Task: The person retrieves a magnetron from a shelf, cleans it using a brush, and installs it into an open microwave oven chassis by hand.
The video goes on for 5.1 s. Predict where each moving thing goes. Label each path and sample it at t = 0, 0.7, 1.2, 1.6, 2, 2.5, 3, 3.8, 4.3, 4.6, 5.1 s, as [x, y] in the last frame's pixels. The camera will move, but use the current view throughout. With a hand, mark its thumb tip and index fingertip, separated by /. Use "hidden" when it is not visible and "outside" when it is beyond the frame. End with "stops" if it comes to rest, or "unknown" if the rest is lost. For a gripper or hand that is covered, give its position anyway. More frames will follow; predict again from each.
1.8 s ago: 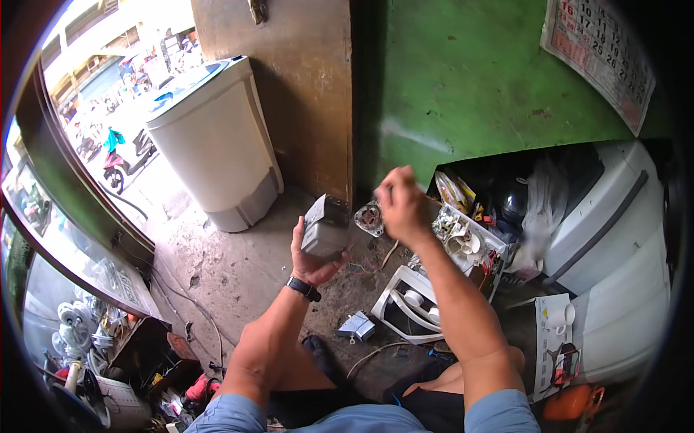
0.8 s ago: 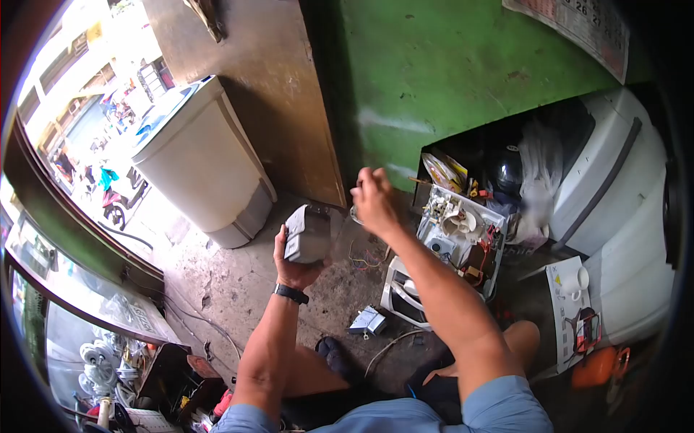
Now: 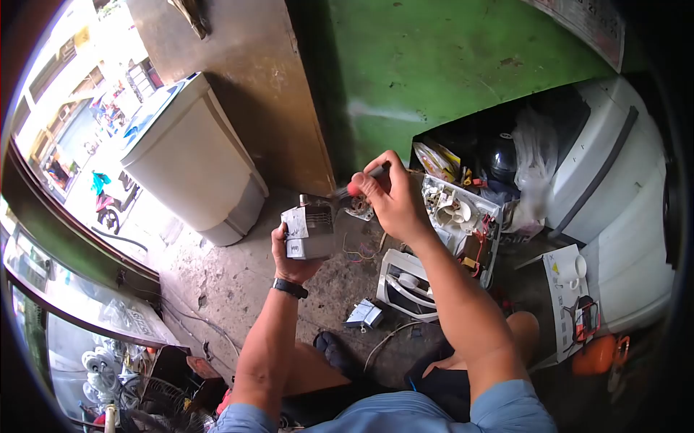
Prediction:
grey metal magnetron: [308, 231] [313, 233] [308, 236] [315, 235] [320, 237] [315, 242] [306, 245] [306, 241] [315, 231] [312, 230] [318, 236]
red and black brush: [355, 188] [352, 215] [337, 219] [351, 209] [334, 226] [334, 226] [334, 227] [373, 198] [339, 223] [362, 194] [369, 211]
left hand: [277, 222]/[311, 207] [279, 218]/[315, 204] [276, 218]/[307, 204] [290, 217]/[320, 208] [295, 222]/[332, 217] [291, 223]/[321, 214] [292, 223]/[316, 213] [280, 219]/[308, 207] [284, 215]/[312, 205] [283, 216]/[308, 203] [291, 221]/[315, 213]
right hand: [354, 178]/[367, 177] [335, 214]/[349, 209] [330, 218]/[341, 213] [353, 202]/[363, 198] [340, 235]/[340, 229] [350, 222]/[349, 217] [335, 231]/[344, 223] [365, 200]/[375, 195] [352, 207]/[357, 205] [358, 195]/[369, 191] [363, 202]/[373, 199]

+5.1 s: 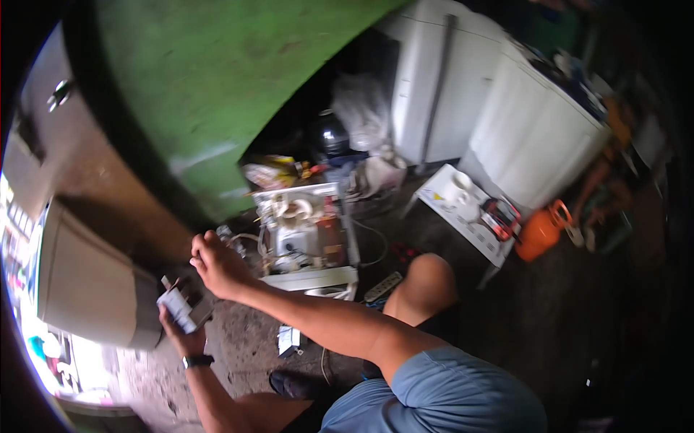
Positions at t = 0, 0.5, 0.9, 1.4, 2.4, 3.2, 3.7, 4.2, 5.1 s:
grey metal magnetron: [185, 304] [209, 294] [203, 297] [192, 292] [156, 298] [159, 301] [146, 301] [159, 299] [172, 307]
red and black brush: [203, 263] [220, 269] [221, 266] [215, 259] [173, 263] [146, 259] [169, 252] [154, 253] [197, 249]
left hand: [158, 305]/[173, 286] [173, 289]/[200, 274] [197, 300]/[192, 287] [177, 300]/[192, 283] [145, 311]/[160, 287] [149, 306]/[164, 286] [137, 317]/[152, 291] [146, 316]/[166, 292] [151, 316]/[167, 282]
right hand: [194, 258]/[199, 252] [212, 263]/[220, 260] [214, 265]/[220, 263] [206, 259]/[211, 256] [170, 253]/[175, 246] [144, 263]/[151, 259] [162, 246]/[167, 240] [149, 255]/[158, 250] [188, 247]/[194, 239]

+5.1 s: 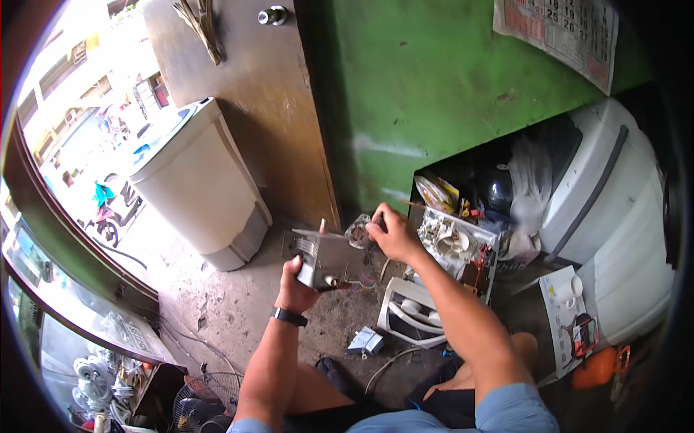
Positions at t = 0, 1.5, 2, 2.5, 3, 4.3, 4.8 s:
grey metal magnetron: [320, 260] [360, 273] [361, 276] [356, 274] [351, 274] [323, 270] [311, 260]
red and black brush: [374, 226] [404, 209] [387, 225] [393, 226] [391, 231] [380, 211] [360, 227]
left hand: [297, 256]/[326, 236] [356, 303]/[344, 250] [359, 303]/[348, 253] [358, 299]/[347, 252] [339, 295]/[340, 250] [293, 269]/[325, 246] [289, 262]/[334, 247]
right hand: [367, 220]/[375, 217] [404, 201]/[410, 202] [381, 225]/[388, 222] [392, 219]/[401, 216] [390, 218]/[397, 217] [366, 207]/[376, 205] [367, 223]/[373, 223]

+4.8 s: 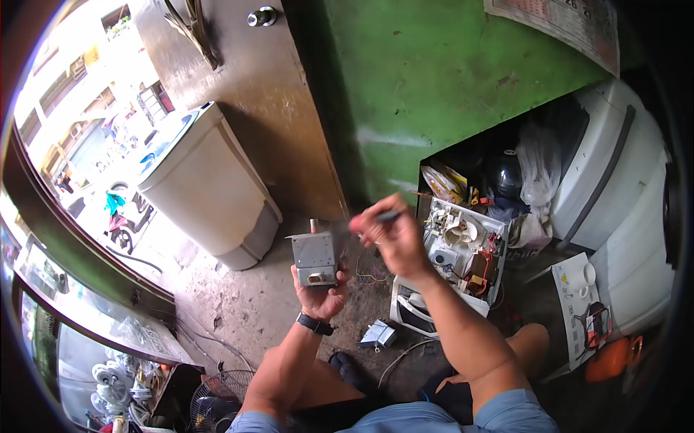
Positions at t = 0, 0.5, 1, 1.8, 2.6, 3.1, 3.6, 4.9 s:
grey metal magnetron: [314, 258] [308, 253] [305, 258] [301, 254] [292, 255] [305, 253] [301, 253] [342, 255]
red and black brush: [358, 224] [350, 237] [344, 232] [340, 228] [335, 245] [353, 239] [342, 241] [345, 215]
left hand: [293, 261]/[337, 243] [301, 255]/[329, 237] [299, 256]/[327, 247] [297, 251]/[321, 237] [293, 253]/[315, 242] [304, 252]/[331, 241] [294, 252]/[320, 239] [318, 245]/[348, 255]
right hand: [365, 220]/[371, 219] [351, 247]/[352, 230] [344, 230]/[348, 222] [339, 224]/[346, 222] [327, 253]/[333, 241] [345, 243]/[353, 237] [343, 240]/[350, 234] [349, 229]/[349, 222]

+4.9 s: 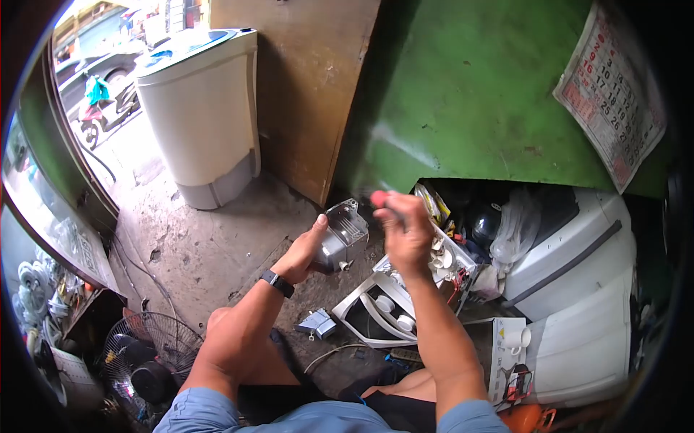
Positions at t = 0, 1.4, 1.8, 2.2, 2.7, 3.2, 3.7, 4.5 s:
grey metal magnetron: [338, 235] [343, 260] [337, 255] [362, 244] [349, 212] [334, 232] [336, 233] [349, 215]
red and black brush: [378, 199] [370, 241] [370, 236] [396, 220] [362, 213] [377, 199] [370, 205] hidden
left hand: [322, 216]/[340, 237] [345, 241]/[345, 241] [338, 231]/[337, 238] [361, 224]/[362, 230] [341, 209]/[340, 207] [332, 209]/[334, 218] [341, 215]/[335, 212] [340, 206]/[337, 195]
right hand: [376, 214]/[380, 208] [370, 241]/[374, 231] [375, 238]/[382, 229] [395, 232]/[402, 224] [366, 213]/[375, 205] [380, 205]/[386, 199] [373, 213]/[377, 209] [383, 233]/[383, 229]

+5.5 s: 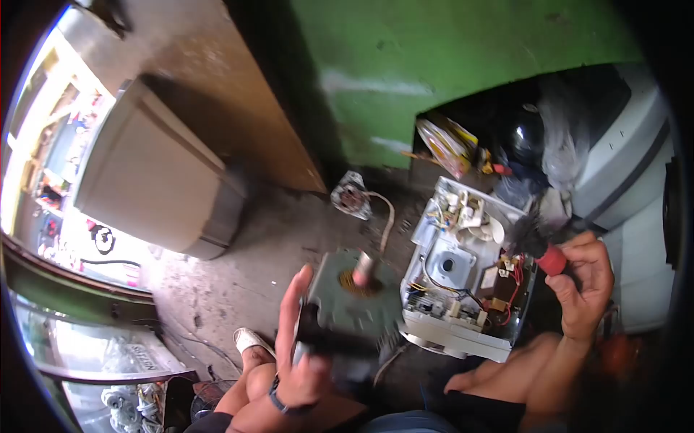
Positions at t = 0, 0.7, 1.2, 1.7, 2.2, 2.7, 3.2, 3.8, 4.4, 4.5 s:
grey metal magnetron: [349, 309] [361, 307] [372, 271] [369, 257] [418, 234] [418, 251] [421, 245] [416, 275] [388, 267] [393, 269]
red and black brush: [551, 260] [542, 235] [513, 251] [524, 283] [531, 298] [509, 309] [477, 278] [423, 261] [420, 311] [446, 279]
left hand: [314, 342]/[310, 271] [335, 337]/[328, 270] [354, 273]/[353, 245] [351, 259]/[347, 238] [402, 239]/[405, 228] [409, 259]/[396, 224] [413, 257]/[396, 224] [401, 255]/[400, 236] [376, 260]/[372, 241] [377, 260]/[374, 240]
right hand: [549, 280]/[567, 252] [549, 250]/[556, 228] [517, 270]/[526, 244] [523, 293]/[525, 271] [527, 316]/[526, 296] [514, 316]/[519, 295] [486, 288]/[497, 269] [441, 276]/[432, 266] [443, 313]/[428, 311] [468, 290]/[463, 281]

